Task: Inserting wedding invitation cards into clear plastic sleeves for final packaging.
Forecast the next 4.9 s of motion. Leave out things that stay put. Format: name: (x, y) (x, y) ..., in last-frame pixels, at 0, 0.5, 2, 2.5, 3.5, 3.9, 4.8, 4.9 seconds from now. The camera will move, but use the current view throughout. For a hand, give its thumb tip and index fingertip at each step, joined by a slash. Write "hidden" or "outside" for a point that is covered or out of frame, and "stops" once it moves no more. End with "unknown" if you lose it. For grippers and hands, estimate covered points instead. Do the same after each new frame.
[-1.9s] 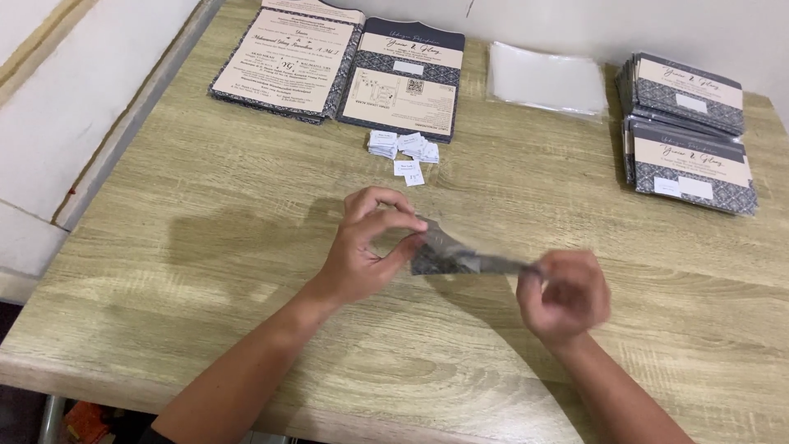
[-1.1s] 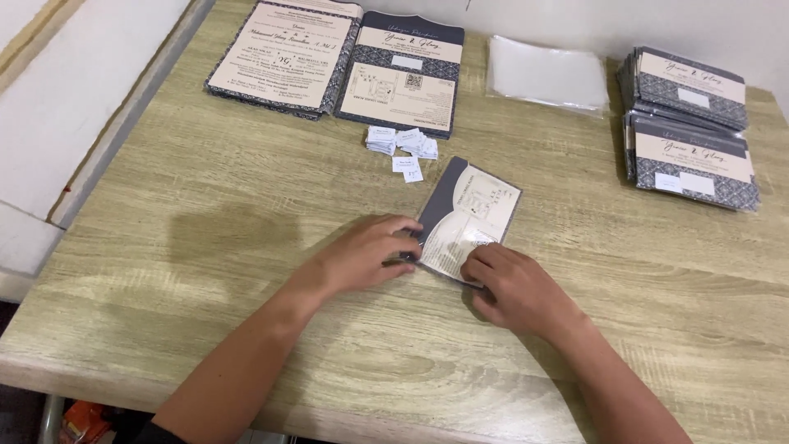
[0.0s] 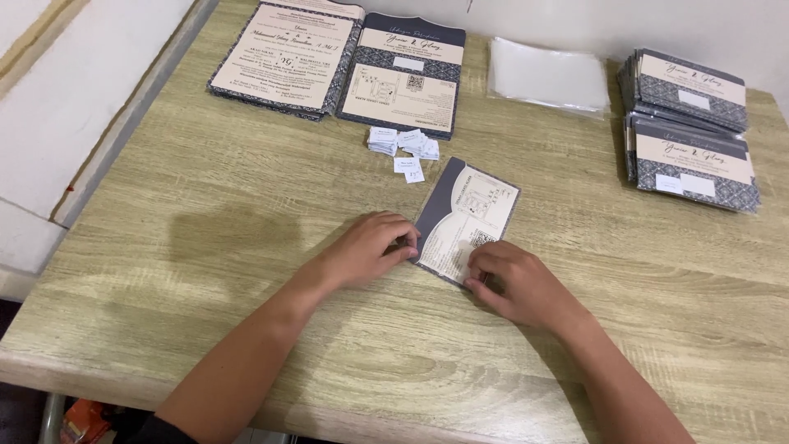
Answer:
folded invitation in clear sleeve: (466, 224) (465, 226) (466, 222) (468, 220) (485, 210) (493, 178) (691, 164) (695, 167)
left hand: (412, 252)/(408, 253) (412, 252)/(410, 250) (418, 267)/(420, 256) (417, 265)/(416, 254) (420, 228)/(422, 213) (406, 210)/(406, 199) (391, 208)/(387, 189) (393, 208)/(389, 191)
right hand: (468, 285)/(476, 286) (472, 287)/(483, 281) (460, 283)/(466, 281) (455, 282)/(458, 275) (564, 212)/(557, 213) (543, 205)/(548, 216) (728, 188)/(772, 208) (695, 186)/(741, 214)

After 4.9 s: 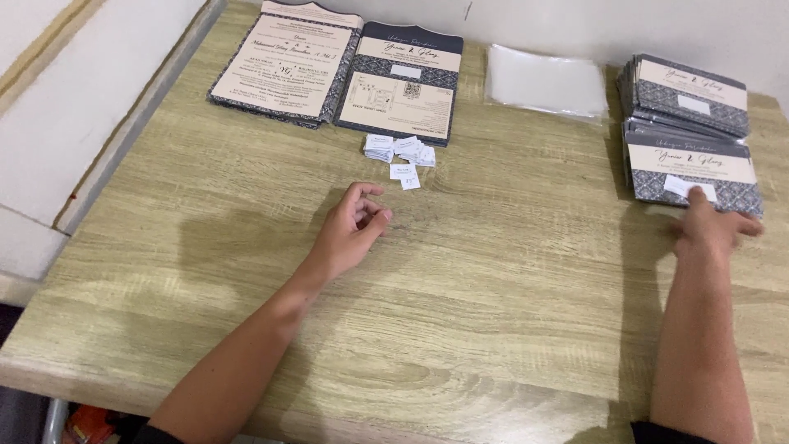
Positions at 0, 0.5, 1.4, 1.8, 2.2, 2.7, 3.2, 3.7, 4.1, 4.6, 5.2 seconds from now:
unfolded navy and cream invitation card: (399, 83) (399, 83) (399, 83) (398, 78) (437, 54) (457, 269) (447, 278) (441, 289) (456, 279) (480, 305) (410, 311)
left hand: (388, 213)/(385, 196) (386, 213)/(383, 194) (376, 217)/(374, 210) (375, 217)/(374, 210) (377, 212)/(376, 206) (394, 231)/(403, 204) (382, 259)/(389, 230) (395, 253)/(386, 236) (411, 237)/(401, 215) (435, 262)/(435, 221) (410, 245)/(420, 253)
right hand: (695, 190)/(742, 219) (673, 168)/(709, 188) (433, 127)/(456, 128) (438, 126)/(458, 124) (488, 79)/(498, 78) (459, 389)/(441, 322) (506, 273)/(517, 257) (498, 291)/(508, 267) (534, 271)/(534, 256) (647, 326)/(529, 274) (487, 315)/(479, 281)

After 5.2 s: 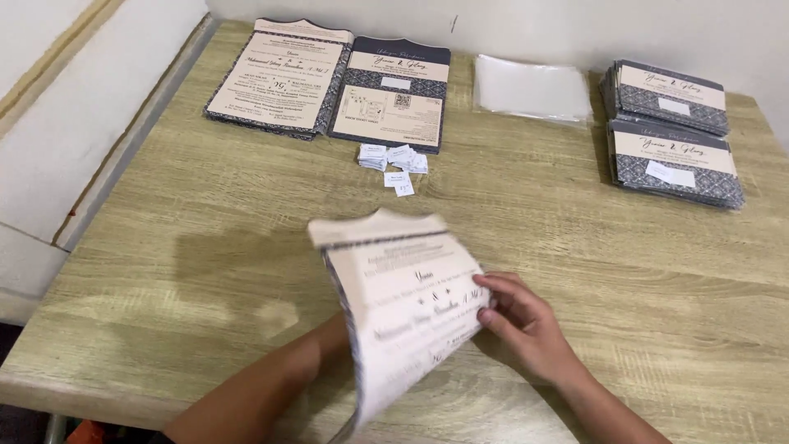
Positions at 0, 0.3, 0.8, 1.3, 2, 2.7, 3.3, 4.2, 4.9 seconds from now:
unfolded navy and cream invitation card: (407, 314) (450, 292) (435, 313) (343, 314) (339, 306) (321, 293) stops
clear plastic sleeve: hidden hidden hidden hidden (534, 92) (534, 104) (529, 287) (427, 349) (450, 329)
left hand: (407, 251)/(417, 259) (366, 202)/(375, 202) (403, 276)/(372, 264) (314, 275)/(288, 263) (306, 268)/(284, 258) (290, 262)/(257, 251) (442, 317)/(454, 261) (440, 295)/(446, 294) (438, 322)/(441, 316)
right hand: (483, 317)/(474, 284) (506, 287)/(508, 264) (503, 291)/(508, 270) (529, 230)/(532, 218) (523, 123)/(524, 120) (573, 128)/(572, 114) (559, 268)/(549, 249) (479, 306)/(472, 292) (488, 309)/(488, 261)

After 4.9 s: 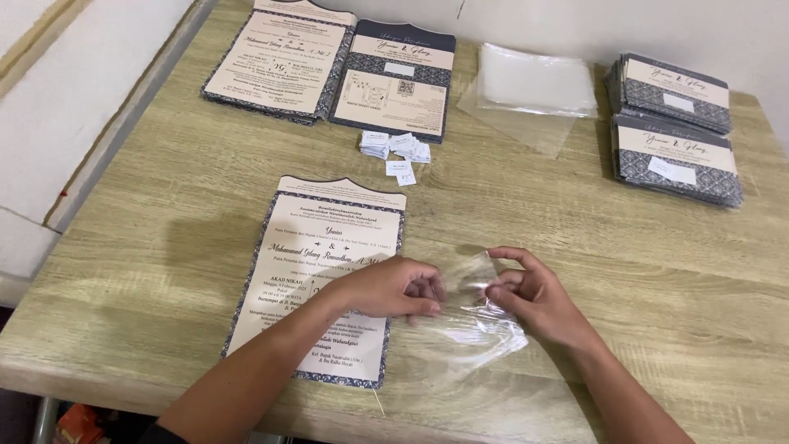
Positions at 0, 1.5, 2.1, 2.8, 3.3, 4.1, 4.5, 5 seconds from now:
clear plastic sleeve: (450, 318) (472, 247) (457, 273) (465, 306) stops
left hand: (438, 311)/(440, 306) (435, 284)/(437, 275) (435, 312)/(452, 280) (440, 341)/(455, 308) (437, 342)/(451, 311) (440, 346)/(447, 319) (444, 346)/(457, 306) (445, 348)/(460, 305)
right hand: (488, 300)/(488, 251) (553, 289)/(508, 275) (503, 292)/(494, 266) (508, 277)/(507, 260) (516, 277)/(517, 268) (529, 268)/(531, 270) (523, 270)/(523, 263) (523, 271)/(522, 268)

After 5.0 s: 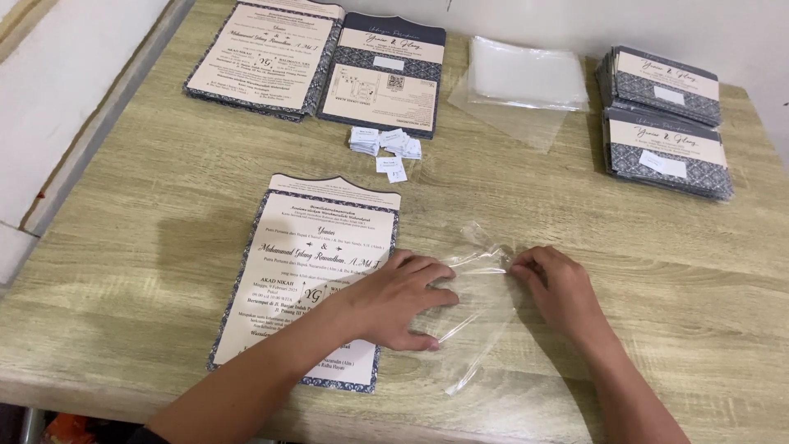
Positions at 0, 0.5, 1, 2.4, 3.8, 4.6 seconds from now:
clear plastic sleeve: (461, 308) (465, 316) (468, 324) (462, 339) (473, 349) (473, 351)
left hand: (438, 347)/(453, 303) (432, 355)/(451, 306) (424, 361)/(446, 312) (458, 350)/(469, 318) (451, 357)/(472, 330) (448, 362)/(470, 336)
right hand: (516, 267)/(514, 264) (531, 265)/(527, 257) (541, 270)/(536, 267) (491, 284)/(492, 266) (503, 274)/(506, 270) (517, 252)/(503, 255)

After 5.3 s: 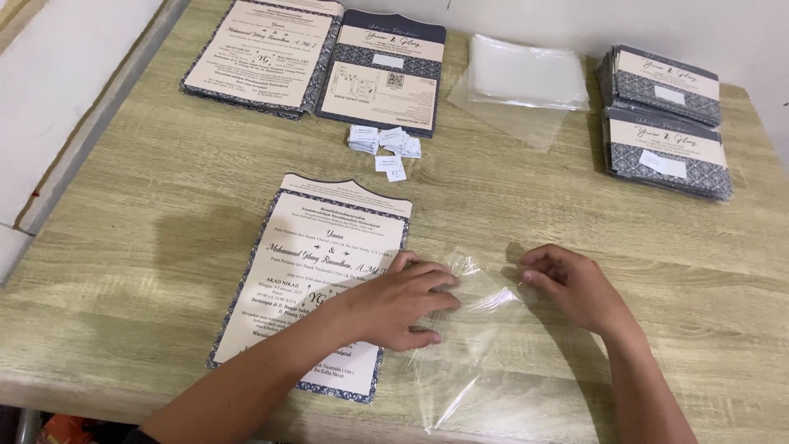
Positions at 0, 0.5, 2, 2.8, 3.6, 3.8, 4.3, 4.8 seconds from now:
clear plastic sleeve: (466, 342) (463, 340) (447, 357) (443, 356) (441, 362) (444, 363) (448, 352) (456, 347)
left hand: (439, 340)/(450, 310) (447, 319)/(457, 298) (452, 288)/(456, 286) (451, 277)/(445, 273) (449, 279)/(450, 277) (449, 284)/(449, 283) (448, 297)/(453, 296) (449, 297)/(455, 299)
right hand: (525, 279)/(522, 264) (504, 287)/(500, 268) (494, 283)/(485, 280) (485, 310)/(487, 282) (480, 290)/(476, 282) (490, 274)/(489, 275) (510, 272)/(504, 264) (520, 258)/(505, 244)

